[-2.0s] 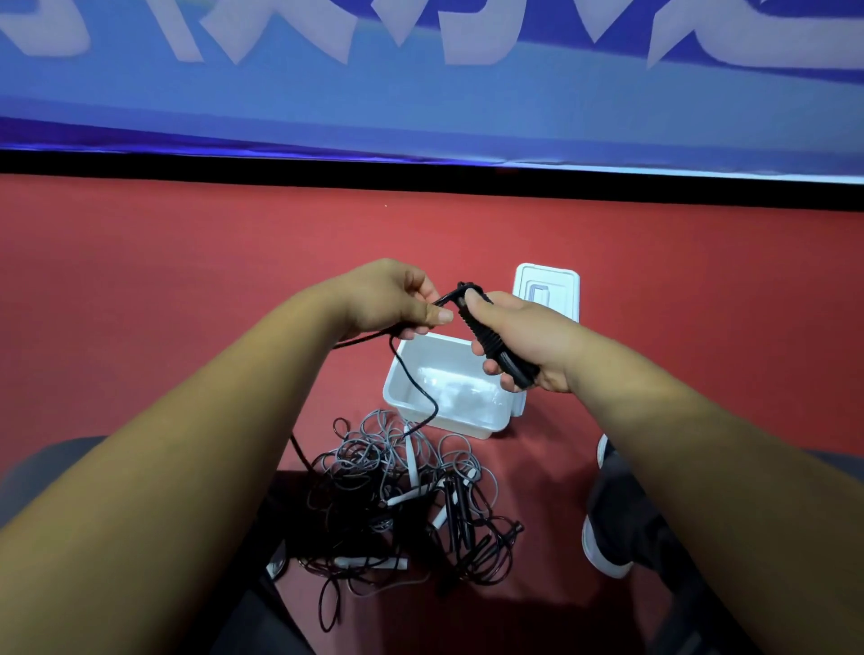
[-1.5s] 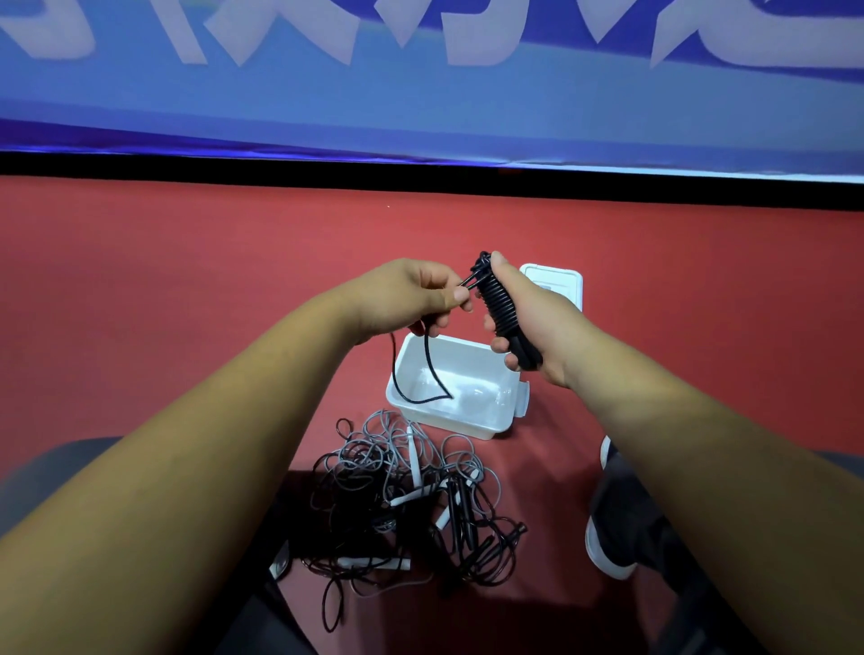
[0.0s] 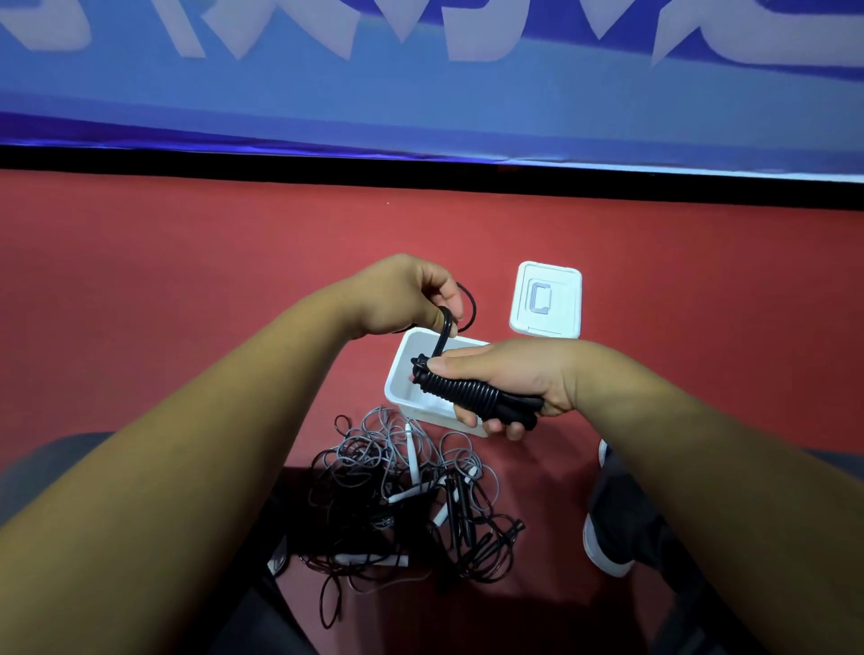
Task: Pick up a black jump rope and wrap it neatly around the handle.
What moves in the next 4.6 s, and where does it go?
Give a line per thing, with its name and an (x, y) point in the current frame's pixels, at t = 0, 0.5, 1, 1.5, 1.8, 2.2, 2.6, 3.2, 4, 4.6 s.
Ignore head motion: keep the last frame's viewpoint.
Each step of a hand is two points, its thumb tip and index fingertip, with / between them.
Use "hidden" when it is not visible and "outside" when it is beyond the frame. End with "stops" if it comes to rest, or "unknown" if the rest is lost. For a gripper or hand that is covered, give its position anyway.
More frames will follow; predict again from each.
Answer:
black jump rope: (470, 393) (487, 357) (491, 329) (508, 309) (511, 304) (510, 305) (504, 307) (497, 310) (476, 371) (481, 367)
left hand: (440, 329)/(452, 316) (429, 307)/(456, 281) (455, 330)/(451, 306) (461, 270)/(462, 303) (459, 278)/(463, 293) (475, 297)/(471, 297) (457, 299)/(452, 304) (448, 308)/(443, 319) (430, 328)/(446, 323) (450, 307)/(458, 304)
right hand: (426, 363)/(442, 396) (454, 318)/(460, 343) (482, 258)/(463, 319) (497, 255)/(476, 315) (500, 248)/(484, 304) (494, 244)/(480, 302) (501, 262)/(477, 308) (496, 268)/(465, 310) (442, 333)/(403, 365) (442, 331)/(446, 360)

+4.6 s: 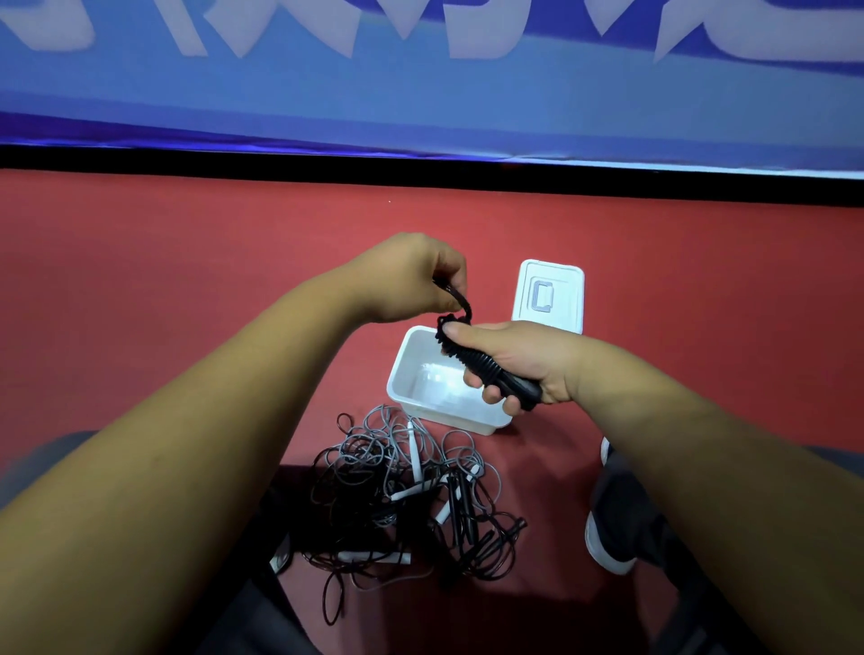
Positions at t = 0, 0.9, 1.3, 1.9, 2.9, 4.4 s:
black jump rope: (483, 365) (505, 307) (505, 307) (483, 311) (486, 313) (475, 318)
left hand: (452, 305)/(460, 302) (477, 285)/(456, 295) (445, 277)/(455, 274) (439, 277)/(437, 260) (436, 282)/(452, 265) (435, 273)/(450, 263)
right hand: (444, 328)/(449, 358) (500, 258)/(473, 306) (506, 268)/(478, 306) (474, 277)/(463, 299) (479, 277)/(475, 305) (466, 282)/(460, 306)

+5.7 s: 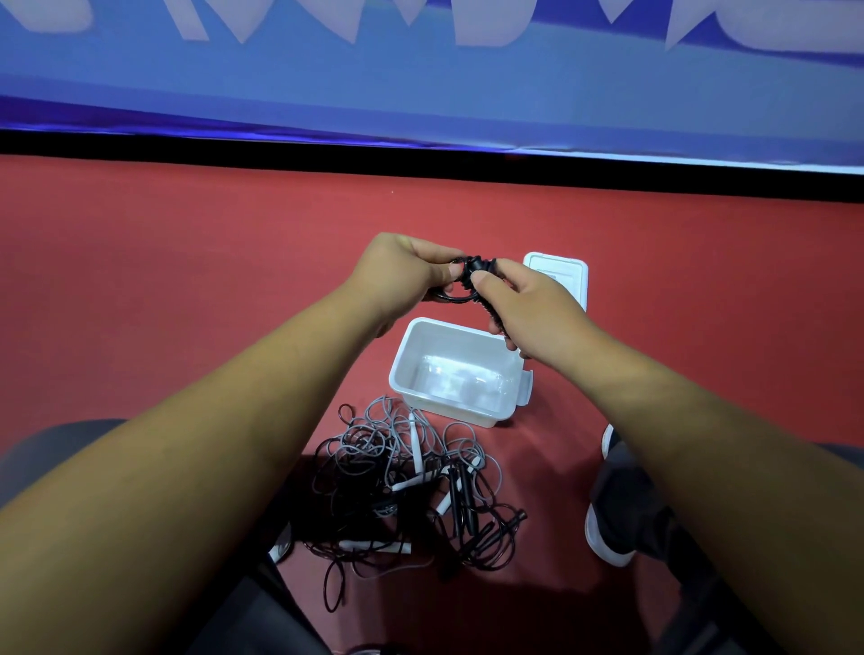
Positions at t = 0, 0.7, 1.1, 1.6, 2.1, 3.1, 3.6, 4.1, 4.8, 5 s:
black jump rope: (478, 289) (477, 283) (475, 286) (477, 296) (483, 321) (478, 313) (487, 297) (498, 294) stops
left hand: (455, 276)/(463, 263) (466, 264)/(466, 274) (456, 274)/(465, 282) (454, 278)/(457, 281) (454, 280)/(459, 281) (457, 262)/(447, 266) (452, 253)/(464, 253) (457, 252)/(455, 232) (469, 257)/(475, 240) (469, 251)/(475, 236)
right hand: (481, 267)/(472, 281) (478, 274)/(475, 285) (474, 281)/(468, 286) (476, 279)/(469, 293) (472, 280)/(468, 308) (473, 267)/(458, 298) (482, 256)/(466, 302) (486, 248)/(466, 282) (491, 244)/(468, 286) (495, 235)/(462, 278)

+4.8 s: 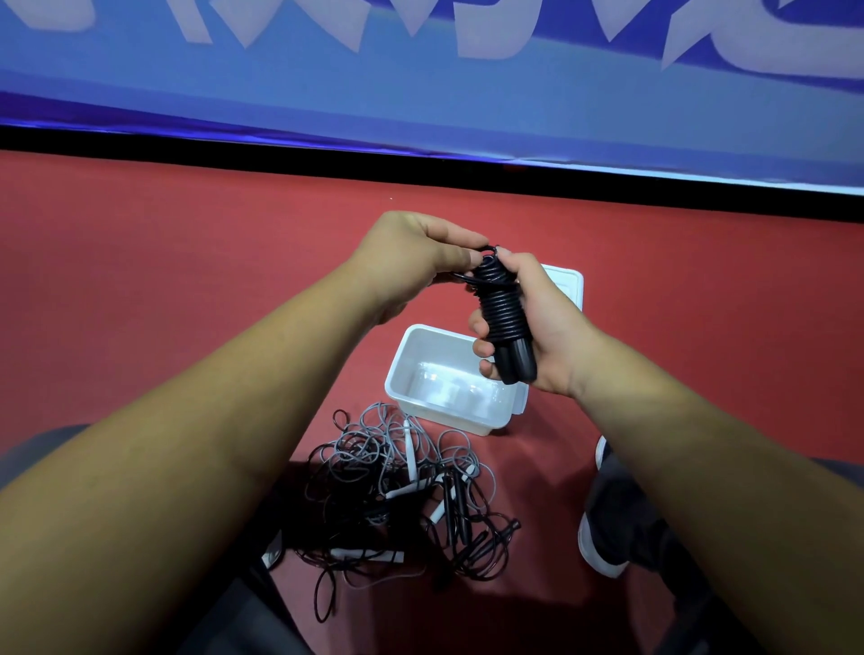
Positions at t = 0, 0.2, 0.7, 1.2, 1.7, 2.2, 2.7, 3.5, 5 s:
black jump rope: (504, 313) (501, 310) (501, 325) (495, 330) (494, 320) (494, 322) (493, 309) (485, 349) (461, 332)
left hand: (471, 266)/(477, 250) (471, 261)/(477, 246) (475, 275)/(484, 260) (478, 281)/(487, 257) (474, 265)/(478, 266) (479, 261)/(483, 250) (497, 255)/(495, 243) (450, 295)/(452, 297) (428, 278)/(453, 278)
right hand: (493, 254)/(469, 295) (497, 245)/(463, 287) (496, 260)/(475, 310) (488, 267)/(473, 318) (501, 258)/(459, 297) (496, 261)/(466, 304) (513, 251)/(463, 284) (466, 304)/(448, 349) (453, 342)/(463, 346)

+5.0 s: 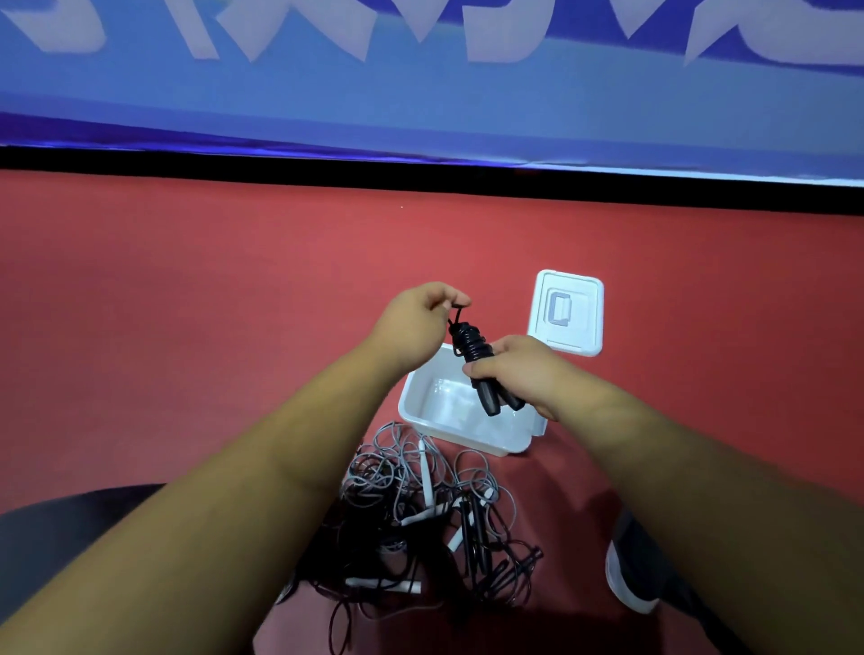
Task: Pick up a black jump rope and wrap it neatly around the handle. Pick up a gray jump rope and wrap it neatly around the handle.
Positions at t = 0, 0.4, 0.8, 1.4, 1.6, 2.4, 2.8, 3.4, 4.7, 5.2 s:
black jump rope: (478, 359) (456, 383) (439, 398) stops
gray jump rope: (402, 467) (402, 467) (402, 467) (406, 472) (409, 470) (410, 452) (418, 419) (455, 332) (495, 273) (488, 267)
left hand: (442, 304)/(468, 305) (402, 360)/(414, 361) (387, 386)/(396, 391) (391, 446)/(407, 445) (398, 470)/(416, 453) (421, 408)/(415, 407) (413, 354)/(420, 364) (453, 60)/(467, 95) (517, 144)/(534, 159) (402, 51)/(430, 73)
right hand: (470, 372)/(480, 375) (442, 387)/(450, 394) (448, 395)/(447, 401) (450, 414)/(444, 418) (448, 457)/(440, 467) (446, 449)/(436, 416) (458, 379)/(449, 384) (447, 299)/(446, 300) (631, 35)/(553, 103) (494, 301)/(484, 312)

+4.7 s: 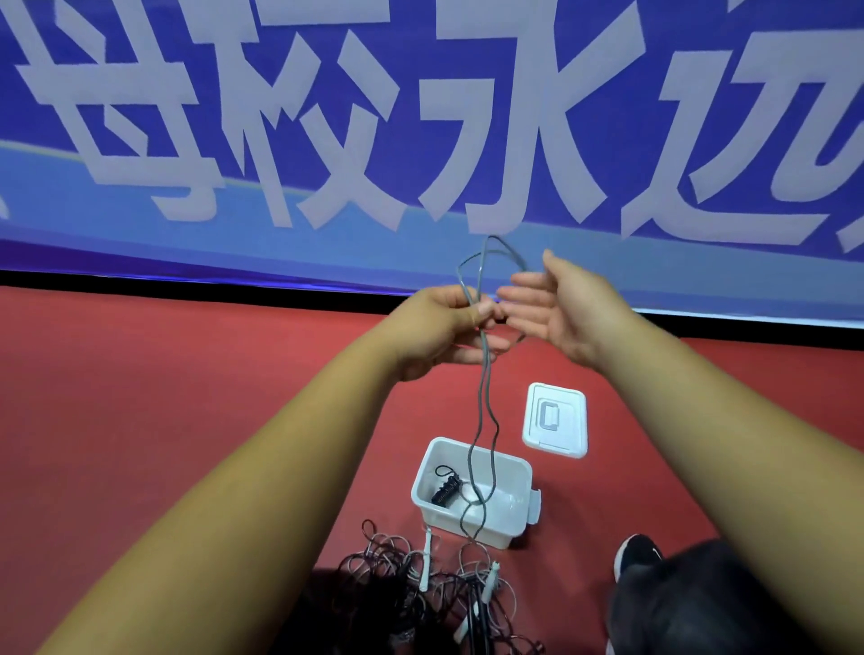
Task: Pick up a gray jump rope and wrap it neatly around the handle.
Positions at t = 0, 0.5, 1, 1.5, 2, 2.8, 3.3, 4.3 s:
gray jump rope: (486, 371) (483, 369) (474, 397) (476, 384) (463, 400) (465, 395) (459, 410) (466, 433)
left hand: (490, 310)/(498, 316) (437, 263)/(450, 273) (471, 362)/(496, 393) (485, 362)/(497, 362) (459, 332)/(469, 339) (433, 343)/(447, 373) (451, 353)/(447, 366) (457, 377)/(462, 385)
right hand: (540, 265)/(510, 288) (485, 386)/(479, 393) (510, 318)/(498, 322) (547, 312)/(527, 333) (481, 393)/(467, 405) (533, 362)/(516, 368) (492, 394)/(479, 401) (470, 388)/(466, 404)

